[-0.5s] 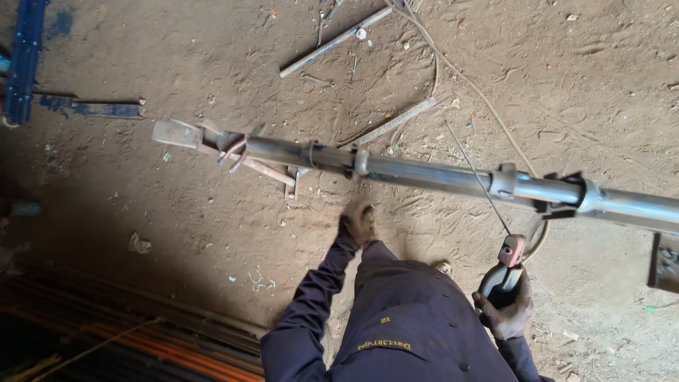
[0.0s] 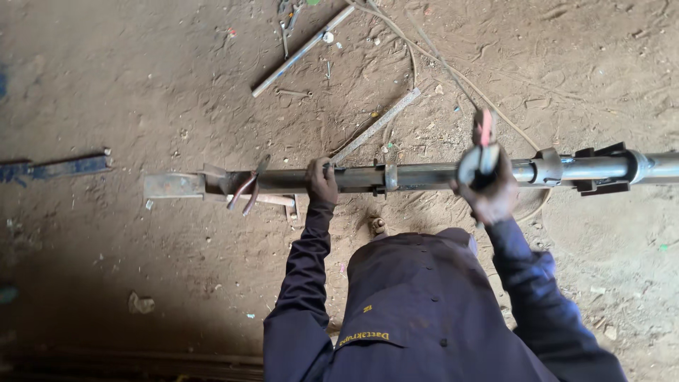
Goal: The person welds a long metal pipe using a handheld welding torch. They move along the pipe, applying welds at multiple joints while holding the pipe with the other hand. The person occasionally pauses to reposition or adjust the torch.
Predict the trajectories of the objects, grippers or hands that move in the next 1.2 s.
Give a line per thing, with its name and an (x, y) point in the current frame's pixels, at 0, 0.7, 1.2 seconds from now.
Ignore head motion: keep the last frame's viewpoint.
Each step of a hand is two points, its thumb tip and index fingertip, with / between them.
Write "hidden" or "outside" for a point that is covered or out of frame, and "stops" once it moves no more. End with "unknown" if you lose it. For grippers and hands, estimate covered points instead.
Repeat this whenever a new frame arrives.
welding electrode holder with red tip: (483, 154) (465, 130) (468, 126)
right hand: (455, 183)/(493, 146) (451, 160)/(480, 132) (451, 163)/(476, 142)

